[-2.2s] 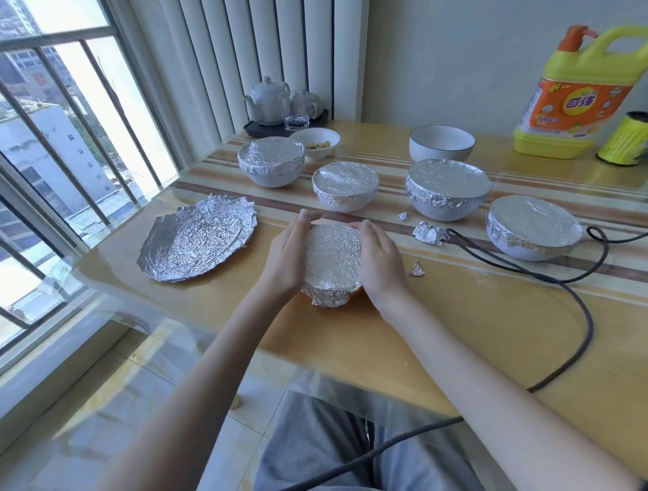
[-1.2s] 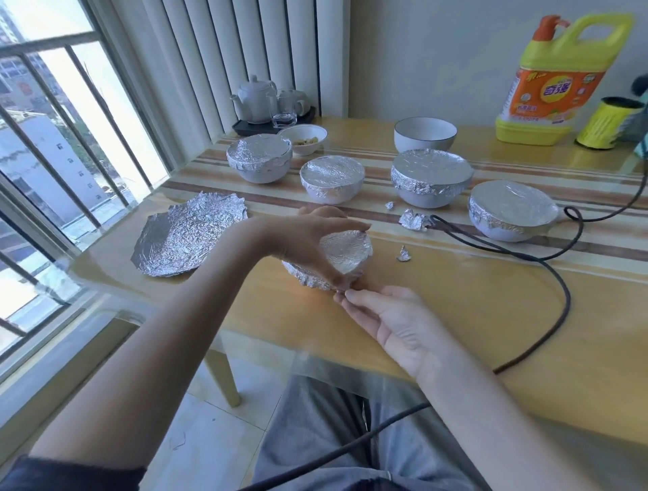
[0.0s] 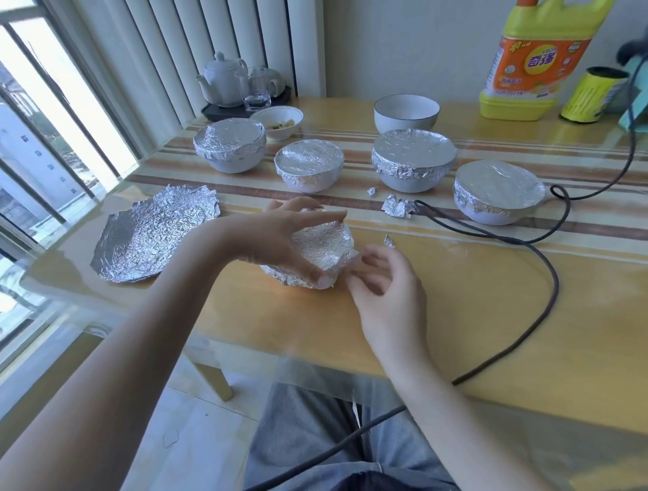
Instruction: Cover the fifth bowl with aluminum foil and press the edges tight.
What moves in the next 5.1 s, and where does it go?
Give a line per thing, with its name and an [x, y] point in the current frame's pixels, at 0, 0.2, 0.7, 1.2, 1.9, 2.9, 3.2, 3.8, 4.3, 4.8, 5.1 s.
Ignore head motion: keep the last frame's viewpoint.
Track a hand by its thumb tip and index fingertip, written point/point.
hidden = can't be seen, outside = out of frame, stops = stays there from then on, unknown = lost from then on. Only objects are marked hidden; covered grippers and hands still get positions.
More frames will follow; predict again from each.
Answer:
left hand: [332, 294]/[351, 215] [329, 282]/[352, 214] [333, 281]/[348, 210] [352, 265]/[328, 207] [320, 301]/[351, 214] [325, 300]/[352, 215] [325, 298]/[351, 214] [329, 303]/[315, 197] [300, 314]/[345, 226] stops
right hand: [350, 276]/[360, 248] [320, 271]/[349, 240] [354, 227]/[369, 212] [346, 281]/[348, 259] [337, 272]/[334, 253] [345, 251]/[347, 229] [374, 218]/[359, 217] [341, 274]/[341, 248] [333, 271]/[335, 250] [339, 260]/[342, 258] [342, 257]/[342, 253]

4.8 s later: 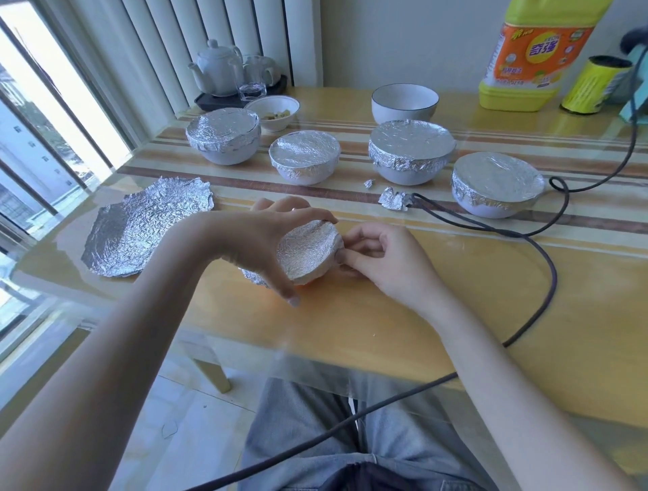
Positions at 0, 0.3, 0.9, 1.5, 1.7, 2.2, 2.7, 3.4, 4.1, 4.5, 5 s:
small orange bowl covered with foil: [301, 253] [301, 252] [302, 251] [301, 248] [301, 247] [290, 247] [287, 248] [298, 247] stops
left hand: [297, 309]/[343, 220] [297, 308]/[341, 218] [299, 303]/[340, 215] [304, 305]/[321, 181] [320, 302]/[325, 182] [253, 184]/[279, 195] [228, 190]/[270, 196] [303, 300]/[339, 191] [302, 303]/[345, 213] [301, 303]/[324, 173] [305, 298]/[312, 169]
right hand: [334, 254]/[338, 252] [337, 251]/[338, 247] [324, 278]/[330, 219] [337, 208]/[326, 204] [324, 186]/[312, 190] [330, 189]/[310, 206] [367, 214]/[322, 216] [322, 275]/[337, 226] [331, 258]/[339, 235] [335, 224]/[333, 197] [324, 198]/[306, 206]

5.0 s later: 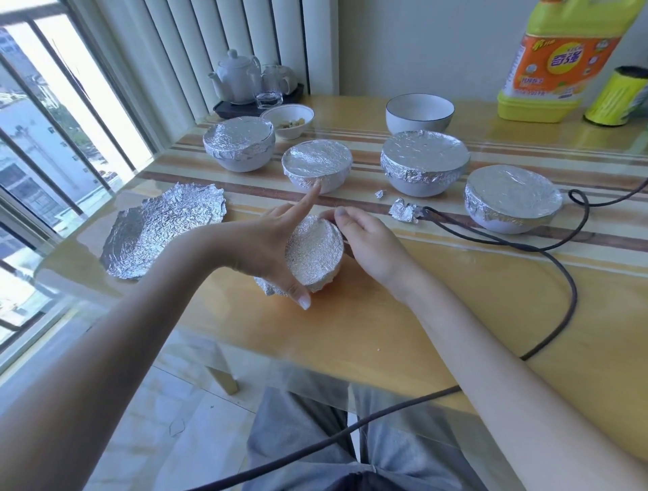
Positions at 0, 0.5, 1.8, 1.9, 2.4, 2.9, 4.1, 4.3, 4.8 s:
left hand: [310, 309]/[322, 180] [313, 314]/[317, 181] [258, 215]/[261, 248] [256, 213]/[260, 249] [256, 225]/[254, 262] [226, 217]/[267, 219] [304, 298]/[360, 217] [304, 299]/[359, 216] [340, 284]/[340, 190]
right hand: [333, 209]/[316, 216] [321, 219]/[318, 222] [294, 202]/[303, 224] [294, 201]/[309, 230] [276, 211]/[281, 221] [352, 195]/[321, 209] [338, 263]/[353, 253] [339, 264]/[364, 246] [362, 258]/[357, 238]

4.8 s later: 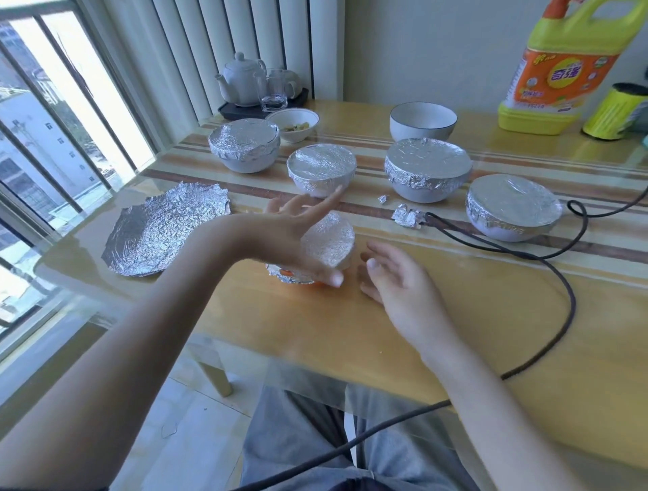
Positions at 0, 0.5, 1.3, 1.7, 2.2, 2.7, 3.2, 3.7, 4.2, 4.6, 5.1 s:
left hand: [344, 287]/[346, 194] [242, 194]/[288, 211] [298, 291]/[341, 187] [308, 296]/[360, 223] [312, 298]/[363, 224] [312, 296]/[361, 224] [310, 296]/[361, 220] stops
right hand: [366, 261]/[362, 241] [361, 201]/[327, 203] [333, 292]/[355, 247] [325, 272]/[339, 257] [337, 256]/[341, 257] [315, 286]/[340, 244] [327, 272]/[332, 279] [323, 270]/[340, 261] [327, 260]/[349, 266] [327, 270]/[342, 270] [332, 261]/[338, 262]

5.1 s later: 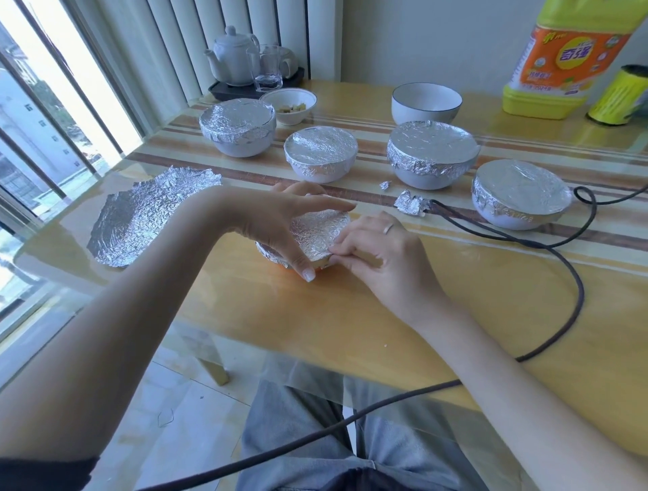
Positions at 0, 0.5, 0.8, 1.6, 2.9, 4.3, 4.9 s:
left hand: [315, 287]/[363, 206] [312, 288]/[362, 204] [311, 292]/[359, 205] [261, 164]/[289, 172] [217, 198]/[242, 188] [309, 263]/[333, 174] [313, 280]/[357, 200]
right hand: [334, 251]/[341, 252] [331, 248]/[329, 232] [328, 250]/[327, 246] [324, 192]/[314, 179] [405, 201]/[371, 197] [307, 281]/[341, 277] [303, 266]/[335, 263]

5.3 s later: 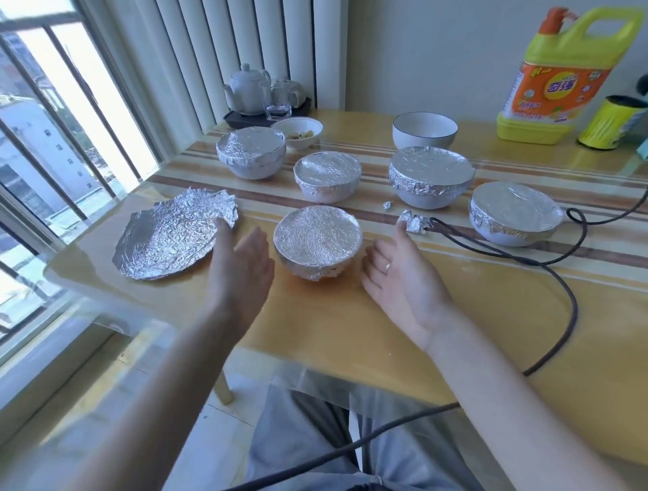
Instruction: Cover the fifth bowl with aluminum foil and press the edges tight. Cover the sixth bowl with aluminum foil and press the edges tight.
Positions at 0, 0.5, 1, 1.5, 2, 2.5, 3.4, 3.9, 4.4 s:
small orange bowl covered with foil: [318, 242] [321, 178] [347, 123] [346, 136] stops
white dark-rimmed bowl with food: [424, 131] [424, 131] [424, 131] [424, 131] [425, 133] [378, 99] [304, 234] stops
crinkled aluminum foil sheet: [173, 234] [173, 234] [173, 234] [173, 234] [173, 234] [173, 234] [173, 229] [183, 206] [276, 220]
left hand: [230, 213]/[274, 219] [243, 159]/[306, 166] [290, 86]/[326, 128] [304, 94]/[313, 126] [323, 88]/[318, 112] [338, 69]/[347, 78] [189, 244]/[194, 255] [114, 170]/[128, 181] [226, 205]/[221, 194]
right hand: [394, 220]/[369, 238] [384, 163]/[346, 178] [390, 92]/[373, 133] [384, 109]/[379, 134] [454, 129]/[456, 143] [425, 91]/[415, 98] [344, 184]/[337, 189] [300, 148]/[297, 144] [291, 164]/[309, 145]

